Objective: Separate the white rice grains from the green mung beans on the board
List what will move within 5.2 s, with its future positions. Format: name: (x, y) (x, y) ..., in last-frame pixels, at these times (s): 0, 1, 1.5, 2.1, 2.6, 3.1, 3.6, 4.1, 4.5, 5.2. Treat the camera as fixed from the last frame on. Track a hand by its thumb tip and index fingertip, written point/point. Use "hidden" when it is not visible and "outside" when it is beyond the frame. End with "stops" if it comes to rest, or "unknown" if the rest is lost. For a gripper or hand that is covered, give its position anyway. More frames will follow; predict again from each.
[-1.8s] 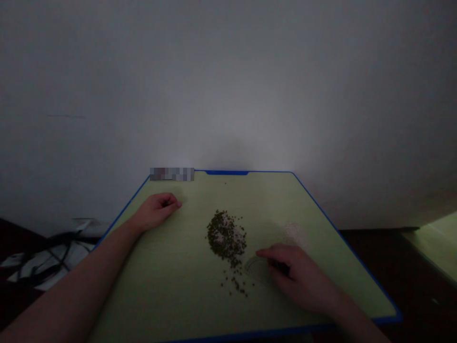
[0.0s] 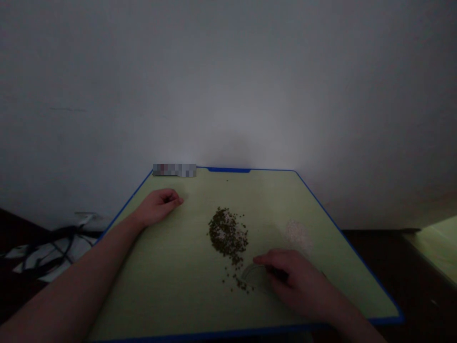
clear plastic protractor: (253, 276) (249, 278) (261, 271) (266, 264) (264, 263) (275, 249) (264, 254) (285, 236) (260, 261) (259, 262)
right hand: (274, 274)/(251, 263) (268, 278)/(246, 265) (279, 274)/(260, 258) (282, 269)/(266, 252) (278, 270)/(264, 252) (287, 253)/(277, 237) (277, 260)/(265, 243) (297, 241)/(289, 227) (276, 261)/(258, 249) (274, 262)/(257, 249)

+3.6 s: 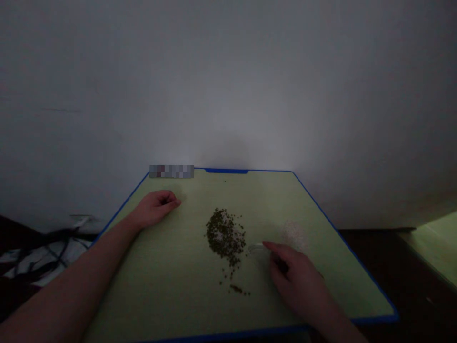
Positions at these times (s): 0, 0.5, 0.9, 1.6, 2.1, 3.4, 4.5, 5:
clear plastic protractor: (261, 255) (282, 237) (257, 262) (256, 263) (253, 264) (251, 272) (246, 272) (242, 274)
right hand: (273, 261)/(261, 244) (293, 242)/(286, 228) (273, 263)/(255, 250) (271, 263)/(254, 251) (268, 264)/(250, 252) (268, 272)/(249, 260) (263, 271)/(242, 261) (259, 273)/(237, 261)

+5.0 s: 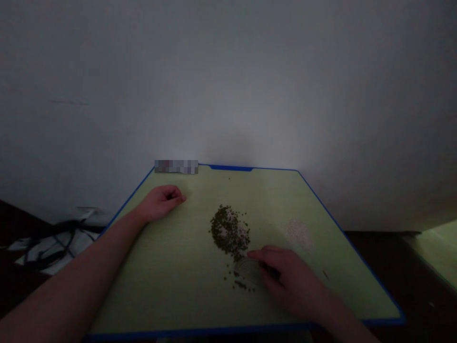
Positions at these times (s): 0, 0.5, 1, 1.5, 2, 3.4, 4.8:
clear plastic protractor: (248, 270) (235, 275) (254, 283) (246, 307) (225, 308) (237, 291) (258, 293)
small cluster of green mung beans: (241, 283) (237, 286) (238, 308) (235, 318) (231, 323) hidden hidden
right hand: (265, 270)/(244, 257) (252, 269)/(228, 262) (272, 285)/(253, 272) (267, 306)/(246, 285) (245, 302)/(217, 296) (252, 310)/(237, 296) outside/(258, 292)

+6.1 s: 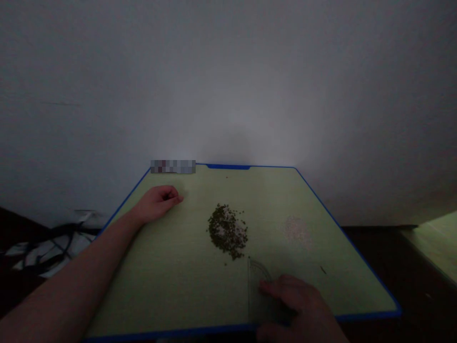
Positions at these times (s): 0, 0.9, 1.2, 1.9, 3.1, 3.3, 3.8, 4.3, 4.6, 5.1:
clear plastic protractor: (260, 290) (284, 259) (290, 248) (262, 263) (254, 269) (262, 263) (258, 265) (256, 264) (266, 259) (262, 258)
right hand: (262, 336)/(258, 286) (289, 275)/(284, 252) (299, 256)/(289, 246) (279, 278)/(260, 268) (272, 281)/(255, 272) (278, 275)/(263, 263) (273, 277)/(257, 267) (273, 280)/(256, 268) (280, 272)/(265, 259) (276, 269)/(260, 258)

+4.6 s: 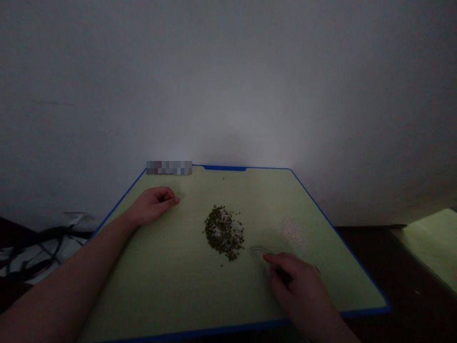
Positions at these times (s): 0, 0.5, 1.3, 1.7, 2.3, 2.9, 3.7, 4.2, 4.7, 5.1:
clear plastic protractor: (261, 260) (258, 259) (280, 247) (263, 241) (261, 250) (267, 251) (283, 238) (248, 202) (223, 193) (234, 200)
right hand: (275, 273)/(261, 260) (271, 270)/(256, 259) (289, 258)/(278, 246) (274, 250)/(261, 237) (275, 259)/(260, 249) (280, 263)/(265, 251) (293, 247)/(282, 235) (261, 203)/(249, 193) (230, 186)/(219, 188) (241, 194)/(230, 194)

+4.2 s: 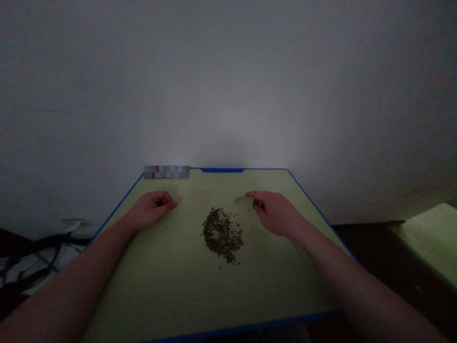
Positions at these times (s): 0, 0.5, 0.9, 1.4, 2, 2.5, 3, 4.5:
clear plastic protractor: (245, 204) (220, 195) (231, 202) (246, 226) (249, 234) (263, 252) (263, 269) (265, 256)
right hand: (258, 204)/(246, 195) (227, 188)/(216, 190) (238, 196)/(227, 196) (260, 221)/(246, 220) (265, 232)/(252, 231) (280, 254)/(264, 244) (280, 268)/(265, 254) (281, 261)/(267, 245)

